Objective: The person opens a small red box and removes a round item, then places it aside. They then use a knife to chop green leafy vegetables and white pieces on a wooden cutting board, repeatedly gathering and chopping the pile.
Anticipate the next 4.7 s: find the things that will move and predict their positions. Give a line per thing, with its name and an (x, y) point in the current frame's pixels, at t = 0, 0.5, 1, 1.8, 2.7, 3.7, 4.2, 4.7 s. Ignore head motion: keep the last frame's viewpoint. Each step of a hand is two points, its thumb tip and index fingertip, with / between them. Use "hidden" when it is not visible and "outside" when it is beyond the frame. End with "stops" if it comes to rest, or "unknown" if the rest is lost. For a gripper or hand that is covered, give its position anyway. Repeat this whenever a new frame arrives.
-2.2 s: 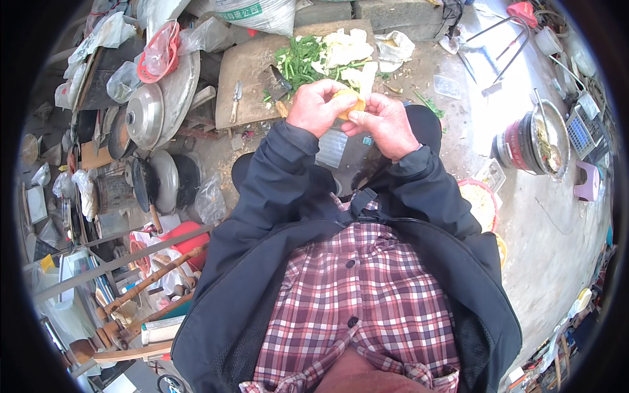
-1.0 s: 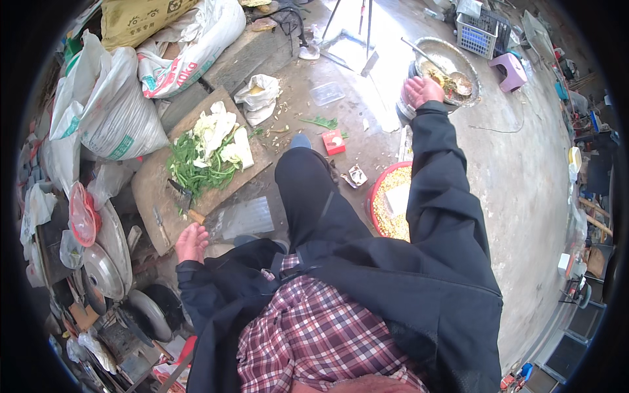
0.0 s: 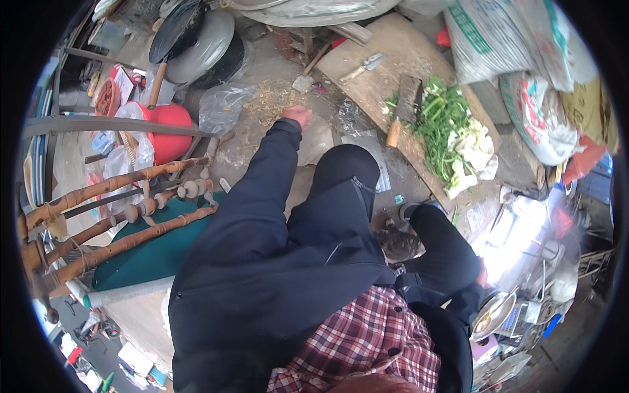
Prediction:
small red box: hidden (326, 40) (326, 40) (326, 40) hidden (305, 98) (378, 87) (378, 87)
left hand: (309, 112)/(309, 114) (333, 88)/(328, 88) (338, 91)/(332, 88) (329, 92)/(327, 89) (323, 108)/(321, 106) (286, 112)/(288, 107) (331, 126)/(330, 115) (350, 113)/(343, 101)
right hand: (481, 255)/(475, 254) (495, 241)/(491, 242) (500, 234)/(496, 236) (500, 227)/(497, 229) (495, 234)/(493, 235) (487, 216)/(485, 215) stops

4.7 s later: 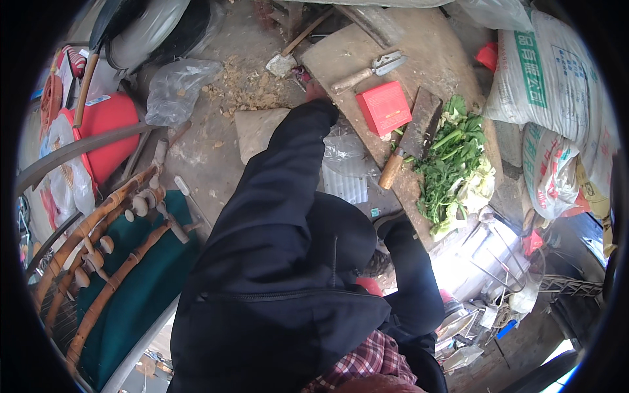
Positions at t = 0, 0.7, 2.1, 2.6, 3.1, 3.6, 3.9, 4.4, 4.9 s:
small red box: (313, 100) (291, 113) (432, 290) (422, 280) (405, 269) (408, 261) (412, 261) (412, 257) (465, 282)
left hand: (334, 101)/(329, 84) (304, 127)/(282, 104) (411, 273)/(440, 265) (407, 258)/(418, 235) (392, 259)/(415, 242) (408, 230)/(422, 222) (413, 236)/(409, 234) (390, 250)/(410, 236) (446, 268)/(467, 252)
right hand: (465, 263)/(465, 255) (470, 257)/(472, 244) (443, 271)/(427, 251) (439, 267)/(428, 244) (421, 251)/(407, 229) (421, 248)/(408, 227) (423, 249)/(413, 227) (423, 254)/(418, 232) (472, 276)/(475, 251)

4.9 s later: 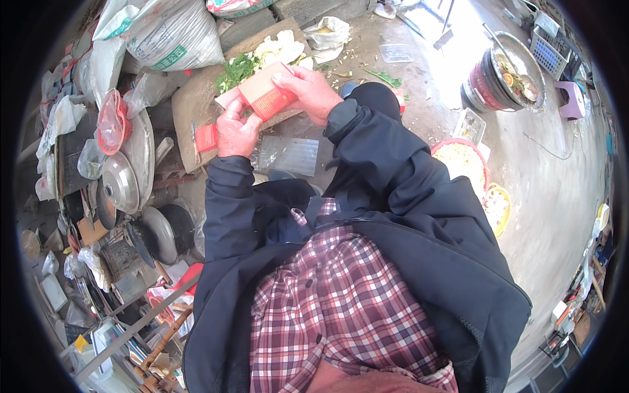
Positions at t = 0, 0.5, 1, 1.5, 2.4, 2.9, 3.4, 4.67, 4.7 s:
small red box: (267, 92) (396, 41) hidden hidden hidden (403, 117) stops
round golden mooncake: hidden (243, 77) (251, 104) (278, 123) (289, 143) hidden hidden (293, 126) (293, 126)
clear and gold plastic wrapper: hidden (237, 72) (250, 102) (276, 124) (287, 137) (274, 139) hidden (291, 124) (291, 123)
left hand: (265, 111)/(257, 91) (237, 89)/(220, 81) (243, 110)/(236, 106) (260, 119)/(260, 119) (277, 131)/(274, 131) (265, 138)/(263, 138) (271, 135)/(270, 137) (280, 128)/(278, 121) (279, 128)/(278, 121)
right hand: (279, 77)/(271, 74) (407, 36)/(407, 35) (398, 55)/(398, 52) (285, 112)/(279, 114) (284, 136)/(278, 128) (275, 136)/(271, 127) (278, 136)/(281, 135) (296, 111)/(291, 109) (296, 111)/(291, 109)

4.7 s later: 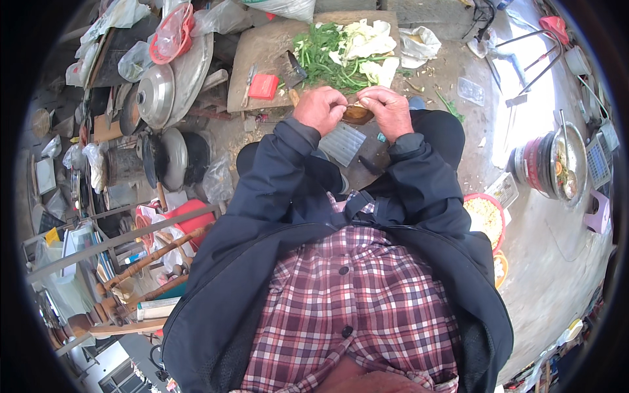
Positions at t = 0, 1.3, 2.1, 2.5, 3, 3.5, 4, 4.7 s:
round golden mooncake: (357, 114) (345, 83) (361, 98) (358, 95) (364, 90) (357, 73) (366, 85) (360, 88)
clear and gold plastic wrapper: (357, 111) (467, 88) (477, 144) stops
small brown plastic tray: hidden (346, 84) (361, 96) (358, 96) (372, 87) (431, 137) (473, 185) (473, 185)
left hand: (343, 109)/(344, 103) (325, 74)/(323, 76) (356, 104)/(351, 84) (359, 108)/(349, 87) (362, 99)/(359, 77) (353, 78)/(350, 62) (365, 97)/(363, 81) (358, 87)/(359, 79)
right hand: (365, 102)/(362, 97) (472, 99)/(475, 88) (382, 89)/(353, 87) (378, 92)/(353, 86) (386, 88)/(366, 78) (472, 108)/(486, 97) (371, 95)/(366, 81) (366, 93)/(360, 84)

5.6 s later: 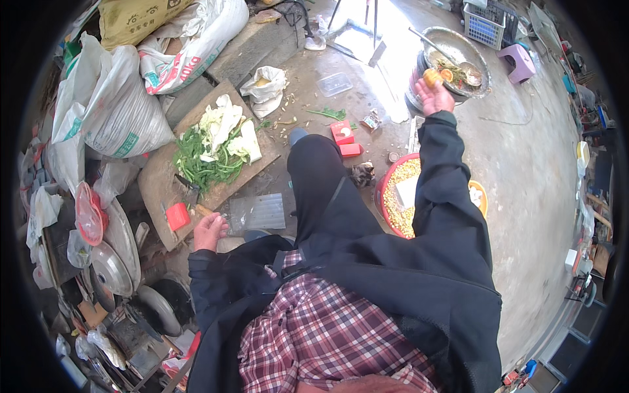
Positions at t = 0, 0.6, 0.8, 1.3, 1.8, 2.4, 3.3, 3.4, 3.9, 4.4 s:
small red box: (178, 216) (178, 216) (178, 216) (186, 215) (202, 205) (223, 200) (218, 197) (218, 194) (222, 183) (224, 180)
left hand: (220, 215)/(219, 212) (213, 215)/(211, 212) (199, 220)/(192, 220) (201, 218)/(184, 220) (220, 214)/(200, 199) (241, 206)/(217, 186) (223, 196)/(208, 189) (223, 196)/(209, 189) (221, 200)/(209, 189) (231, 201)/(235, 194)
right hand: (436, 80)/(430, 80) (326, 69)/(311, 73) (270, 113)/(260, 116) (259, 160)/(258, 159) (244, 177)/(245, 174) (248, 167)/(240, 171) (241, 174)/(234, 169) (240, 176)/(233, 168) (244, 168)/(237, 162) (245, 166)/(243, 153)

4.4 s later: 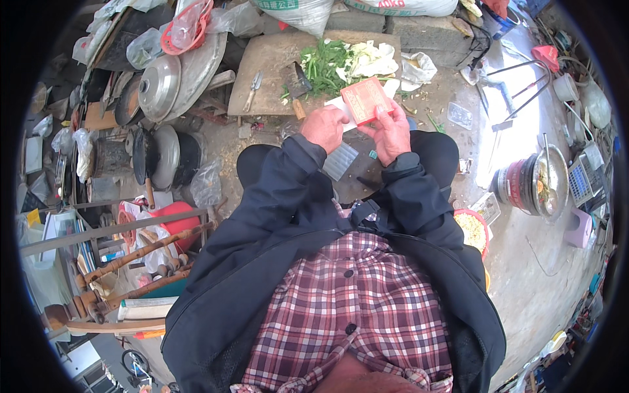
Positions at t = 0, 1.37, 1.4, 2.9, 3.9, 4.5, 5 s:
small red box: (366, 101) (477, 108) (480, 120) (463, 168) stops
mooncake in plastic wrapper: hidden (346, 81) (345, 82) (361, 127) (386, 104) (367, 114) (351, 119)
left hand: (339, 121)/(347, 119) (339, 89)/(334, 80) (339, 90)/(333, 80) (357, 112)/(354, 110) (333, 103)/(334, 99) (357, 107)/(355, 104) (344, 109)/(343, 108)
right hand: (378, 107)/(379, 97) (472, 122)/(484, 113) (477, 129)/(490, 123) (367, 115)/(365, 112) (403, 94)/(398, 90) (374, 97)/(372, 92) (355, 101)/(354, 98)

